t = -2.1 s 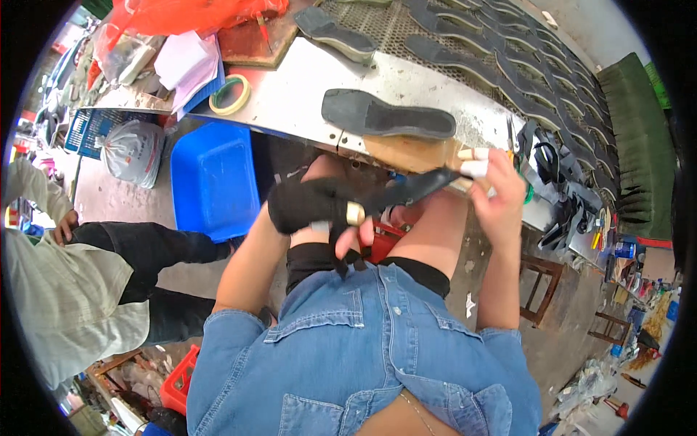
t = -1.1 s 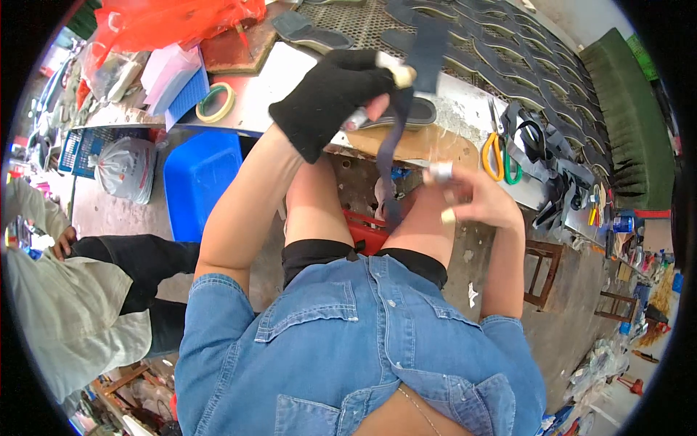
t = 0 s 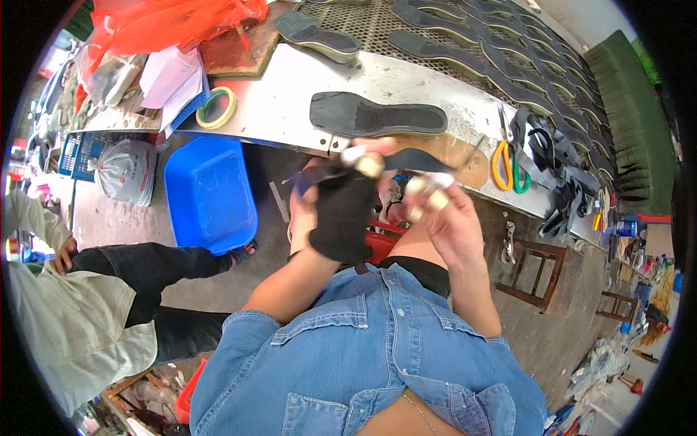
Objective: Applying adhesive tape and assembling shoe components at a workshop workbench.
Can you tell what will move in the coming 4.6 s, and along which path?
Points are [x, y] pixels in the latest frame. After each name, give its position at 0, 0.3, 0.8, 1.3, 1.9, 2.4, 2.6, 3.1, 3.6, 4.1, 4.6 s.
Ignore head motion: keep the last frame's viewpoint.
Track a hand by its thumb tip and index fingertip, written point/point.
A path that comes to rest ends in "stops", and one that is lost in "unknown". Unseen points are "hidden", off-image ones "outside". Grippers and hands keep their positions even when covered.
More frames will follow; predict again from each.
black leather edging strip: [405, 160] [280, 158] [311, 129] [313, 131] [401, 107] [383, 108] [382, 109] [390, 104] [387, 103] [392, 102] [397, 100]
black-topped wedge shoe sole: [378, 117] [378, 117] [406, 104] [421, 107] [571, 169] [452, 253] [447, 254] [460, 254] [454, 250] [441, 252] [440, 244]
left hand: [370, 161]/[374, 141] [241, 150]/[278, 137] [280, 125]/[312, 113] [288, 123]/[315, 113] [386, 106]/[396, 100] [384, 109]/[393, 98] [383, 109]/[396, 95] [374, 106]/[387, 101] [375, 106]/[400, 92] [377, 107]/[401, 94] [383, 105]/[411, 93]
right hand: [441, 192]/[429, 170] [425, 138]/[428, 112] [456, 120]/[458, 108] [455, 134]/[460, 114] [512, 163]/[540, 118] [438, 182]/[448, 156] [432, 181]/[444, 151] [440, 179]/[454, 149] [435, 174]/[448, 141] [429, 174]/[442, 141] [431, 170]/[444, 137]

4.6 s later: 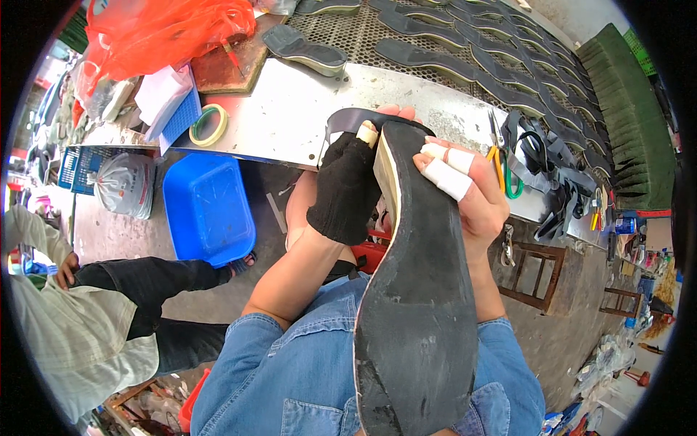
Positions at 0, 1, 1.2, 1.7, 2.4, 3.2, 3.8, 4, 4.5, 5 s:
black leather edging strip: [376, 117] [401, 114] [399, 98] [388, 116] [412, 136] [369, 139] [371, 138] [378, 117] [417, 96] [391, 137]
black-topped wedge shoe sole: [420, 262] [496, 185] [522, 184] [469, 197] [407, 213] [409, 212] [397, 205] [399, 204] [452, 93] [459, 136]
left hand: [361, 123]/[390, 107] [411, 145]/[414, 121] [412, 130]/[416, 117] [400, 146]/[407, 123] [402, 181]/[393, 142] [339, 152]/[343, 138] [351, 178]/[346, 146] [346, 189]/[336, 130] [372, 141]/[380, 100] [376, 155]/[389, 91]
right hand: [410, 188]/[420, 155] [446, 142]/[481, 116] [449, 141]/[483, 114] [449, 138]/[465, 116] [428, 145]/[440, 119] [420, 139]/[422, 109] [418, 140]/[421, 107] [409, 142]/[411, 110] [401, 156]/[404, 124] [393, 162]/[410, 127]

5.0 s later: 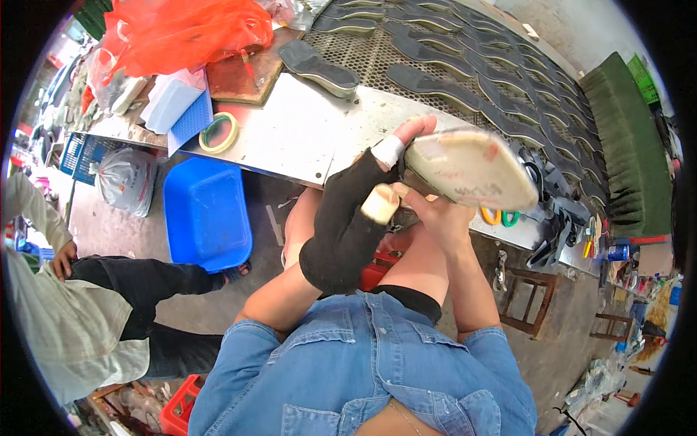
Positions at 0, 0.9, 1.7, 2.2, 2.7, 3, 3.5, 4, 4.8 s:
black leather edging strip: [401, 166] [384, 169] [401, 148] [445, 132] [440, 160] [451, 156] [440, 155] [389, 126] [419, 137]
black-topped wedge shoe sole: [463, 169] [362, 225] [353, 219] [500, 152] [496, 169] [471, 225] [436, 228] [534, 213] [506, 227]
left hand: [392, 186]/[405, 124] [368, 180]/[379, 141] [344, 157]/[363, 150] [361, 169]/[376, 149] [392, 153]/[401, 132] [418, 262]/[405, 179] [392, 205]/[394, 195] [284, 110]/[299, 107] [394, 148]/[406, 148]
right hand: [399, 188]/[417, 156] [418, 188]/[416, 152] [431, 184]/[426, 158] [466, 171]/[468, 147] [453, 195]/[461, 160] [461, 165]/[475, 143] [454, 175]/[467, 151] [473, 197]/[505, 171] [485, 206]/[498, 183]

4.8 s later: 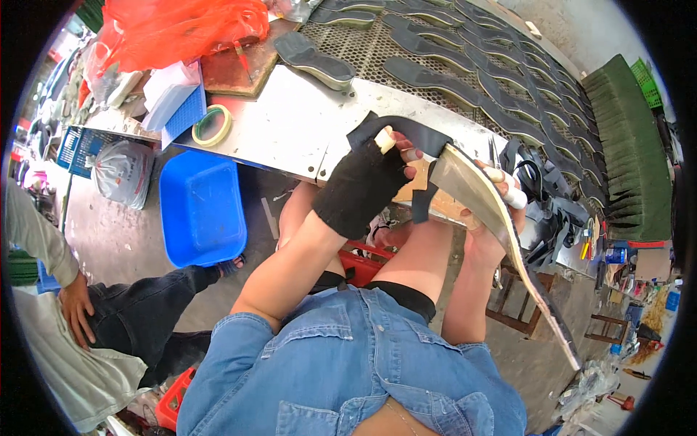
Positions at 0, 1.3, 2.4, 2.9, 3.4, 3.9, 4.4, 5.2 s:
black leather edging strip: [414, 132] [394, 129] [383, 133] [386, 131] [389, 132] [393, 113] [392, 136] [416, 149]
black-topped wedge shoe sole: [503, 229] [491, 241] [424, 278] [408, 277] [433, 265] [455, 255] [449, 234] [447, 243]
left hand: [388, 144]/[401, 144] [413, 144]/[422, 146] [381, 131]/[401, 131] [378, 133]/[406, 128] [384, 136]/[411, 129] [361, 111]/[370, 105] [413, 154]/[411, 130] [432, 181]/[444, 150]
right hand: [482, 206]/[496, 183] [463, 208]/[471, 186] [410, 218]/[424, 188] [409, 212]/[419, 180] unknown

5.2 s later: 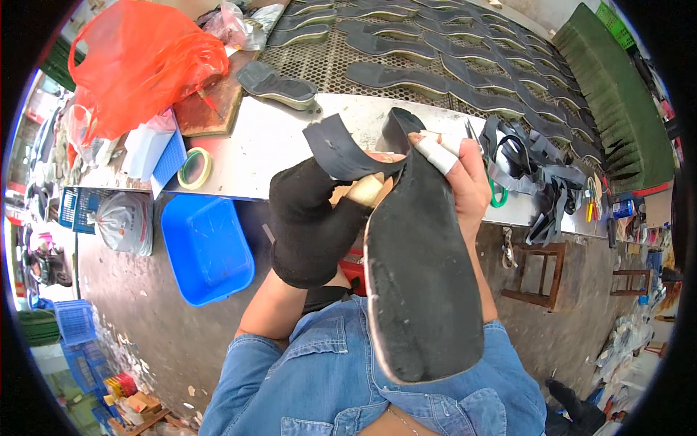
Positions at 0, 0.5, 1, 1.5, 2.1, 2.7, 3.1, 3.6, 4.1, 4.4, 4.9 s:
black leather edging strip: [357, 159] [405, 89] [386, 125] [367, 163] [364, 147] [344, 140] [341, 142] [348, 132] [367, 126] [395, 132] [413, 143]
black-topped wedge shoe sole: [421, 242] [501, 167] [505, 140] [410, 216] [380, 231] [317, 230] [334, 228] [303, 237] [309, 260] [338, 264] [372, 252]
left hand: [381, 186]/[386, 153] [380, 122]/[379, 114] [389, 130]/[376, 113] [331, 203]/[325, 178] [341, 225]/[315, 198] [334, 202]/[342, 157] [302, 220]/[338, 168] [345, 193]/[346, 157] [346, 216]/[344, 185] [358, 212]/[367, 179] [369, 198]/[380, 162]
right hand: [411, 174]/[416, 136] [403, 170]/[421, 143] [397, 165]/[419, 128] [402, 167]/[402, 135] [390, 170]/[392, 136] [390, 175]/[377, 142] [386, 171]/[368, 146] [398, 183]/[395, 133] [432, 123]/[394, 113] [434, 139]/[438, 126] [446, 155]/[445, 147]

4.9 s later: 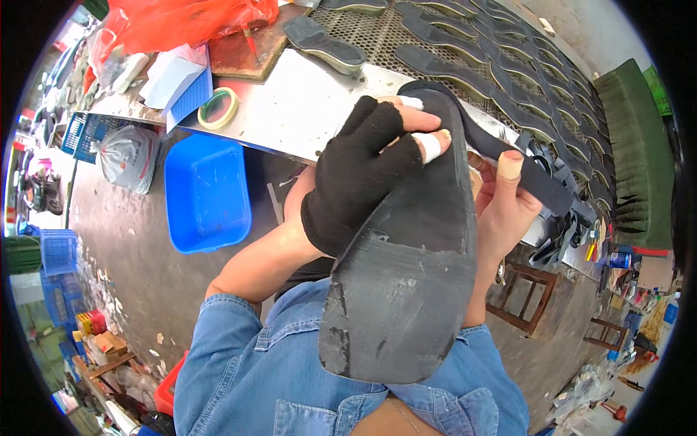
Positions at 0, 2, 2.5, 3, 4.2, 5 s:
black leather edging strip: [475, 133] [454, 104] [402, 160] [390, 130] [385, 124] [359, 85]
black-topped wedge shoe sole: [412, 229] [412, 166] [359, 170] [355, 143] [369, 97] [355, 73]
left hand: [420, 174]/[446, 141] [415, 109]/[429, 93] [402, 133]/[406, 105] [375, 106]/[384, 103] [425, 170]/[420, 125] [406, 140]/[402, 86]
right hand: [499, 155]/[498, 147] [475, 197]/[483, 166] [415, 242]/[425, 126] [339, 336]/[325, 228] [439, 157]/[437, 142] [427, 174]/[429, 151]

